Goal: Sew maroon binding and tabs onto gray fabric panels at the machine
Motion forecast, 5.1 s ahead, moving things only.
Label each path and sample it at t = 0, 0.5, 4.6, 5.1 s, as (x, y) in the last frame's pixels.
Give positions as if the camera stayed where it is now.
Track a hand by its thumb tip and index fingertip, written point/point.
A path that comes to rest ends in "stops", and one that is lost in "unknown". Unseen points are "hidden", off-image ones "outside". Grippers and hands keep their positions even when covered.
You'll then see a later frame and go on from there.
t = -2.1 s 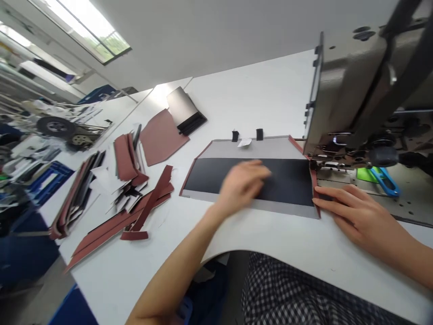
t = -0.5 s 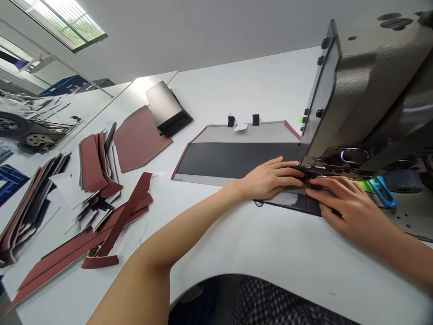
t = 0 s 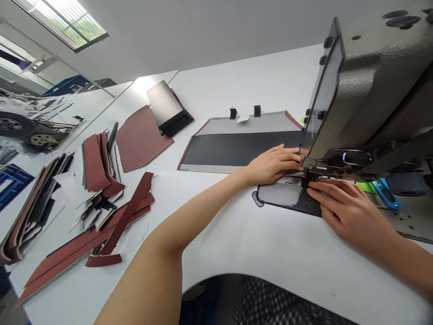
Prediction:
gray and black panel with maroon backing: (244, 145) (243, 146) outside (212, 278)
right hand: (324, 202)/(308, 192) (323, 203)/(307, 194) (205, 258)/(157, 281) (261, 241)/(260, 218)

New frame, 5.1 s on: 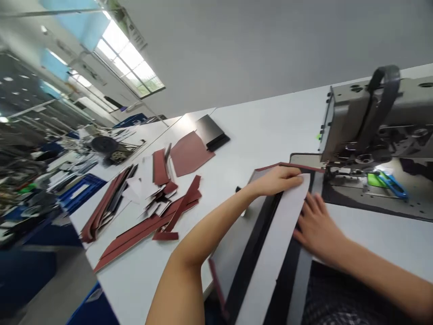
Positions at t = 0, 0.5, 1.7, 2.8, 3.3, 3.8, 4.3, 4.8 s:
gray and black panel with maroon backing: (256, 242) (259, 241) (272, 223) (271, 231) (265, 234) (275, 232) (281, 232) (278, 233)
long light gray strip with black edge: (274, 248) (288, 245) (299, 229) (298, 236) (295, 241) (311, 237) (315, 232) (316, 236)
left hand: (303, 179)/(289, 184) (303, 185)/(304, 181) (305, 178)/(306, 178) (304, 195)/(310, 186) (304, 195)/(310, 189) (319, 186)/(324, 182) (322, 183)/(326, 180) (322, 183)/(325, 181)
right hand: (290, 225)/(288, 207) (317, 231)/(301, 228) (312, 227)/(301, 223) (306, 240)/(300, 225) (305, 236)/(300, 227) (329, 214)/(320, 215) (337, 209)/(325, 211) (337, 208)/(324, 212)

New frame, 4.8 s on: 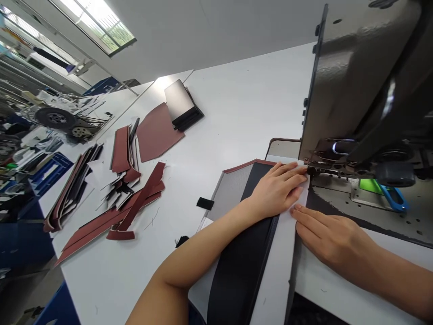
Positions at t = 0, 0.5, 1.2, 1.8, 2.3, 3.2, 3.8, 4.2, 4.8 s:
gray and black panel with maroon backing: (234, 253) (239, 245) (240, 242) (244, 236) (246, 223) (248, 202) (255, 178) (258, 167) (264, 167)
long light gray strip with black edge: (279, 257) (283, 251) (284, 248) (286, 252) (288, 244) (288, 234) (288, 214) (293, 201) (296, 196)
left hand: (301, 187)/(307, 182) (302, 181)/(305, 179) (297, 194)/(306, 190) (292, 215)/(304, 204) (294, 205)/(305, 198) (280, 231)/(296, 223) (289, 193)/(302, 189) (291, 184)/(302, 182) (280, 234)/(296, 235)
right hand: (311, 227)/(296, 226) (312, 219)/(299, 219) (319, 227)/(301, 218) (314, 280)/(294, 268) (318, 261)/(296, 243) (312, 276)/(295, 267) (317, 222)/(300, 221) (319, 254)/(299, 244) (309, 283)/(290, 265)

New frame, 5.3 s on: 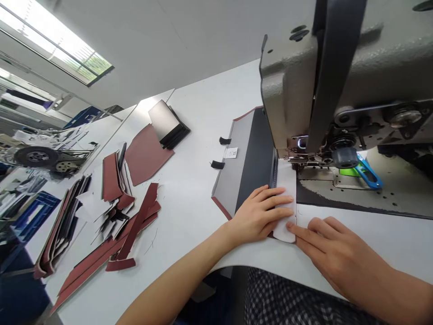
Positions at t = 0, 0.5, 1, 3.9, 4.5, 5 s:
gray and black panel with maroon backing: (250, 159) (251, 140) (254, 133) (145, 238) outside outside
long light gray strip with black edge: (286, 181) (284, 166) (285, 167) (162, 207) hidden hidden
blue thread snips: (367, 172) (367, 172) (367, 172) (280, 270) outside hidden
left hand: (280, 216)/(291, 215) (281, 187)/(293, 186) (288, 187)/(293, 181) (162, 303)/(184, 245) unknown
right hand: (311, 246)/(293, 239) (307, 209)/(294, 207) (308, 190)/(293, 192) (288, 253)/(261, 230) (249, 310)/(243, 275) outside/(202, 320)

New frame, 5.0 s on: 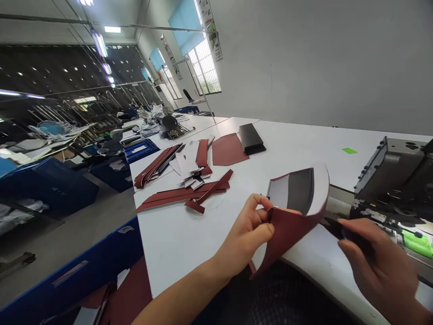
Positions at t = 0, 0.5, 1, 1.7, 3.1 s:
gray and black panel with maroon backing: (294, 215) (235, 251) (269, 257) (275, 252) (277, 250)
blue thread snips: (352, 237) (392, 245) (342, 286) (358, 252) hidden
left hand: (281, 230)/(270, 215) (180, 171)/(180, 163) (323, 242)/(323, 229) (328, 247)/(327, 234) (330, 243)/(348, 237)
right hand: (334, 235)/(333, 223) (369, 255)/(368, 234) (338, 284)/(331, 270) (349, 246)/(352, 252) unknown

